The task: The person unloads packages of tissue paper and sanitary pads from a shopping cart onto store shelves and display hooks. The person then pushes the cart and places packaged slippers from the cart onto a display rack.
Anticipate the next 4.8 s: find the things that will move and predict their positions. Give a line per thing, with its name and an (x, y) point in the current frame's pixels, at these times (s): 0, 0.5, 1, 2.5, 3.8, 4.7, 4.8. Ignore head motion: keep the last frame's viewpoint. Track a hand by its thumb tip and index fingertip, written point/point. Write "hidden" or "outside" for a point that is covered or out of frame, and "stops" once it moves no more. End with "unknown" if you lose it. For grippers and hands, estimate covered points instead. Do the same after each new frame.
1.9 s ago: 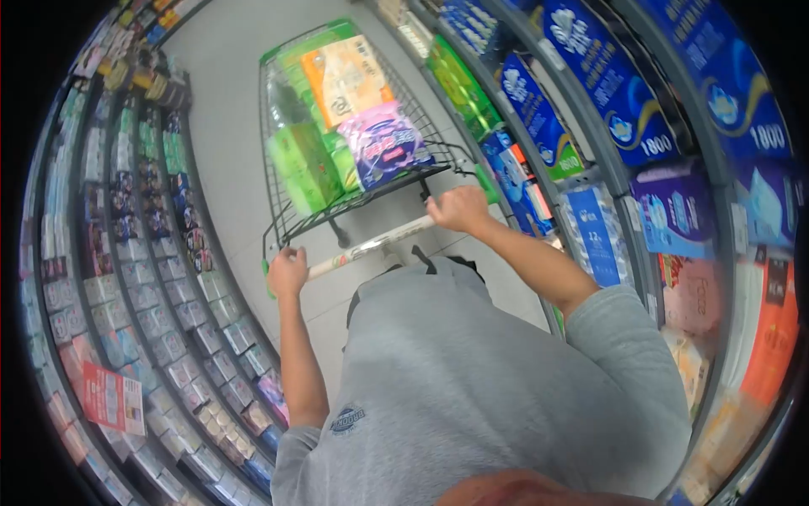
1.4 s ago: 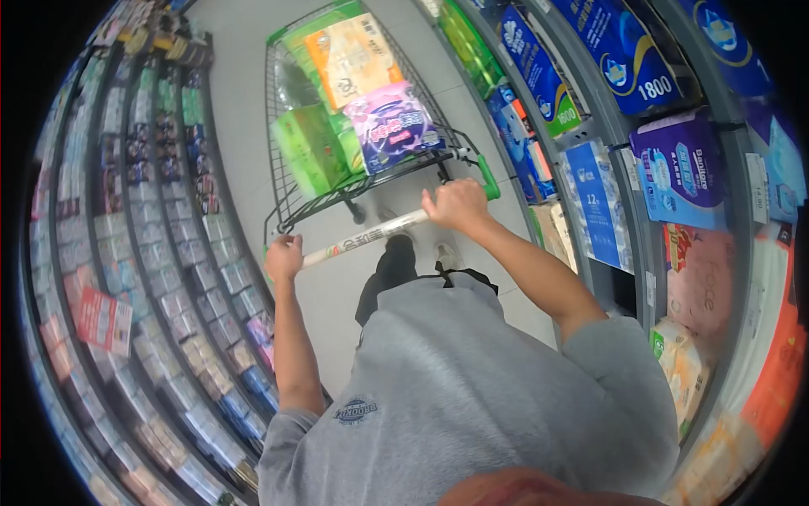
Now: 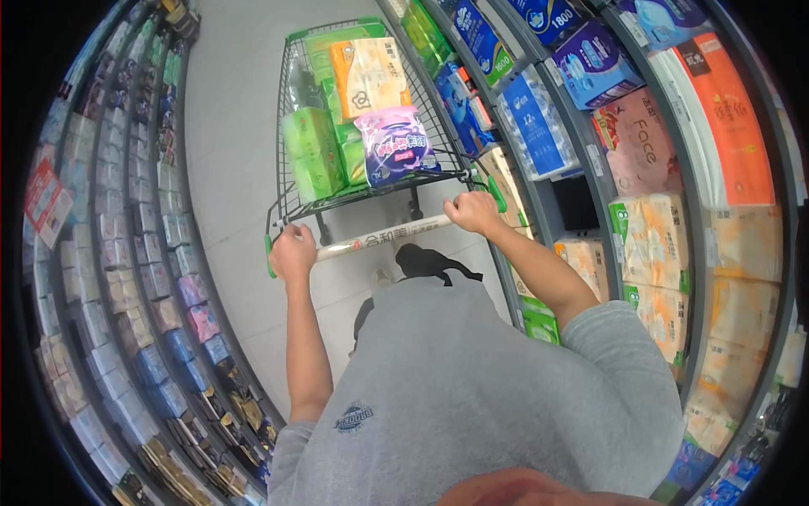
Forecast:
wire shopping cart with green trim: (369, 133) (403, 178) (453, 233) (464, 327) (430, 279) stops
orange and cream tissue pack: (372, 77) (372, 77) (372, 77) (372, 77) (440, 231) (450, 258) (463, 265)
left hand: (304, 226)/(299, 233) (356, 291)/(346, 292) (424, 358)/(411, 359) (431, 447)/(425, 448) (439, 275)/(427, 273) (427, 280)/(409, 273) (438, 300)/(412, 281)
right hand: (448, 202)/(464, 212) (497, 265)/(508, 271) (545, 323)/(549, 326) (541, 406)/(545, 401) (473, 261)/(478, 247) (486, 303)/(477, 283) (486, 324)/(483, 293)

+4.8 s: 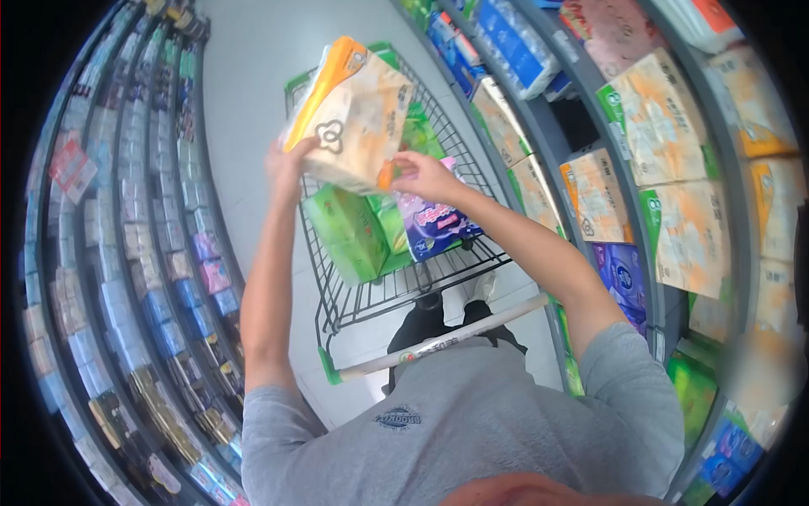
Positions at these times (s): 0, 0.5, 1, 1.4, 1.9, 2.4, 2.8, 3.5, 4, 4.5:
orange and cream tissue pack: (350, 116) (487, 128) (735, 83) hidden hidden hidden hidden (741, 114) stops
left hand: (310, 140)/(299, 135) (533, 146)/(553, 17) unknown
right hand: (393, 185)/(394, 157) (562, 190)/(571, 35) unknown

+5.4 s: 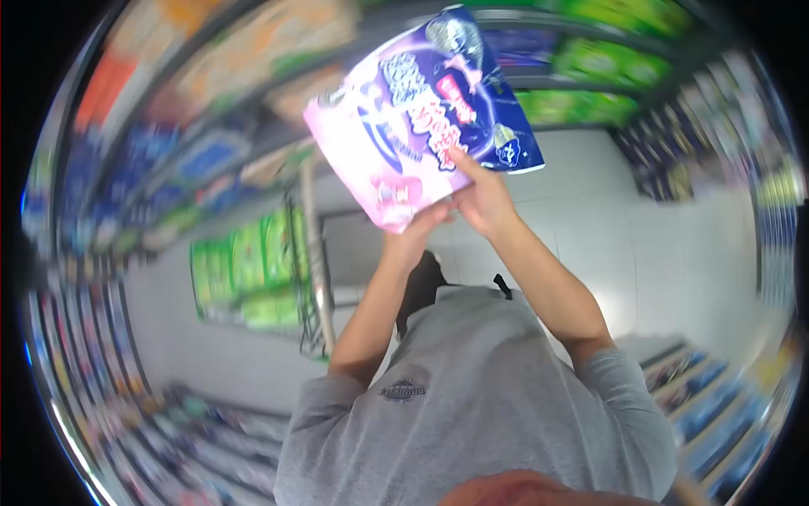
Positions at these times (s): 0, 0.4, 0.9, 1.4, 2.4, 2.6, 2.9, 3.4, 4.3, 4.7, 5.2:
pink and navy sanitary pad pack: (423, 120) (732, 273) (785, 316) hidden hidden hidden hidden hidden hidden hidden hidden
left hand: (441, 209)/(435, 180) (740, 212)/(729, 220) (792, 312)/(792, 305) unknown
right hand: (453, 153)/(442, 136) (748, 305)/(744, 290) (792, 340)/(790, 335) unknown

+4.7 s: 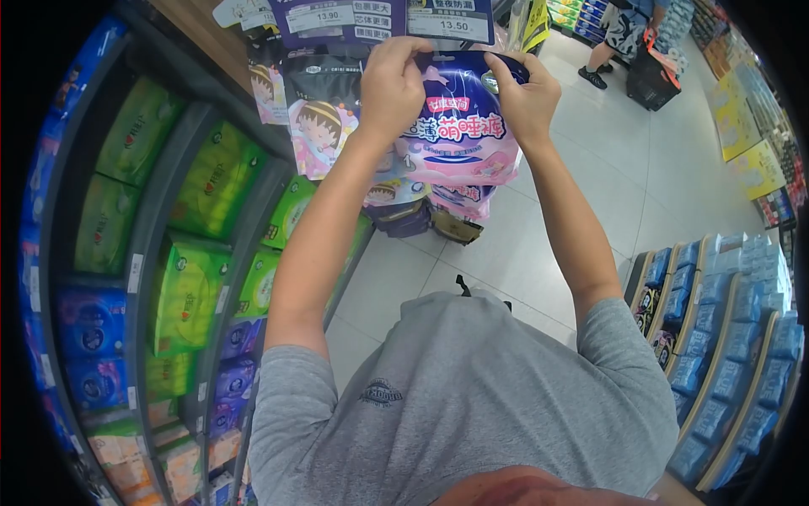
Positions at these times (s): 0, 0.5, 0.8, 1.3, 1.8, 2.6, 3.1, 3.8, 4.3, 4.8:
pink and navy sanitary pad pack: (455, 119) (455, 122) (452, 129) (477, 126) stops
left hand: (407, 59)/(424, 46) (391, 99)/(382, 76) (397, 124)/(393, 103) (419, 322)/(413, 310) outside outside outside outside outside outside
right hand: (493, 57)/(501, 55) (502, 115)/(515, 112) (499, 126)/(503, 126) (476, 262)/(477, 258) (393, 492)/(387, 483) (338, 484)/(342, 482) outside outside outside outside

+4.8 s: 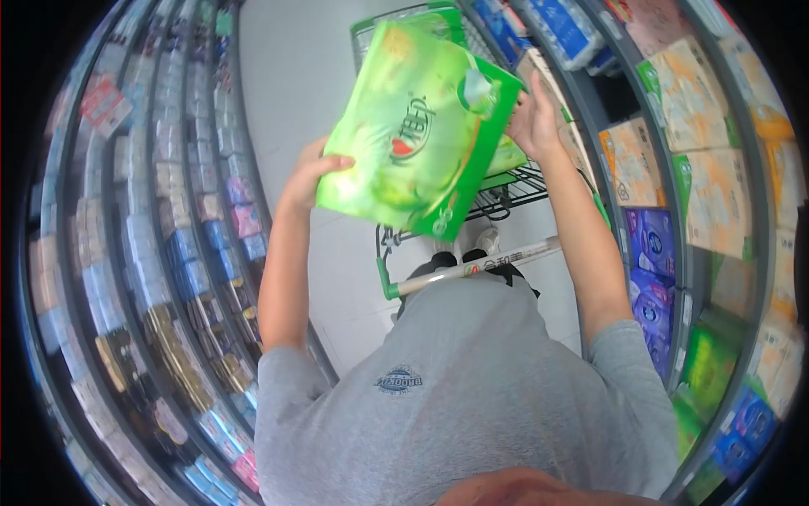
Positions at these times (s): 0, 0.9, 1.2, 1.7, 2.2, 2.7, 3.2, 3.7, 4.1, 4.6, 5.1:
green tissue pack: (417, 129) (685, 368) (678, 427) (665, 468) outside outside outside outside outside outside hidden
left hand: (349, 159)/(360, 139) (691, 317)/(685, 310) (695, 392)/(698, 375) (683, 439)/(690, 426) (682, 492)/(688, 486) (706, 501)/(714, 502) (713, 492)/(720, 488) (707, 487)/(716, 481) (710, 494)/(716, 488) (652, 478)/(657, 474) (423, 468)/(426, 466)
right hand: (537, 74)/(494, 82) (674, 391)/(670, 371) (653, 445)/(654, 427) (644, 478)/(646, 465) outside outside outside (700, 501)/(701, 498) outside outside (585, 385)/(587, 380)

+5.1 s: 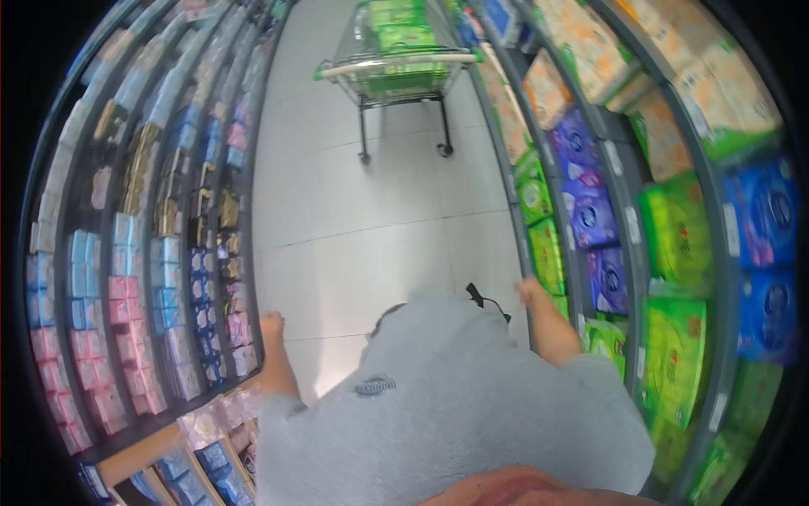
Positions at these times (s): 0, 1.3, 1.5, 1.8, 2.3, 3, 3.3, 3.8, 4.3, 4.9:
green tissue pack: (407, 42) (407, 42) (407, 42) (409, 43) (412, 58) (395, 13) outside outside (600, 172) (653, 353)
left hand: (280, 312)/(284, 314) (356, 22)/(354, 21) (375, 25)/(373, 25) (387, 49)/(379, 54) (398, 55)/(391, 65) (374, 14)/(379, 20) outside outside (619, 121)/(617, 138) (676, 301)/(679, 313)
right hand: (511, 277)/(514, 277) (508, 51)/(505, 54) (468, 10)/(469, 11) (430, 39)/(436, 43) (430, 59)/(441, 64) (424, 10)/(435, 18) outside (495, 0)/(497, 5) (646, 236)/(632, 213) (631, 403)/(624, 390)

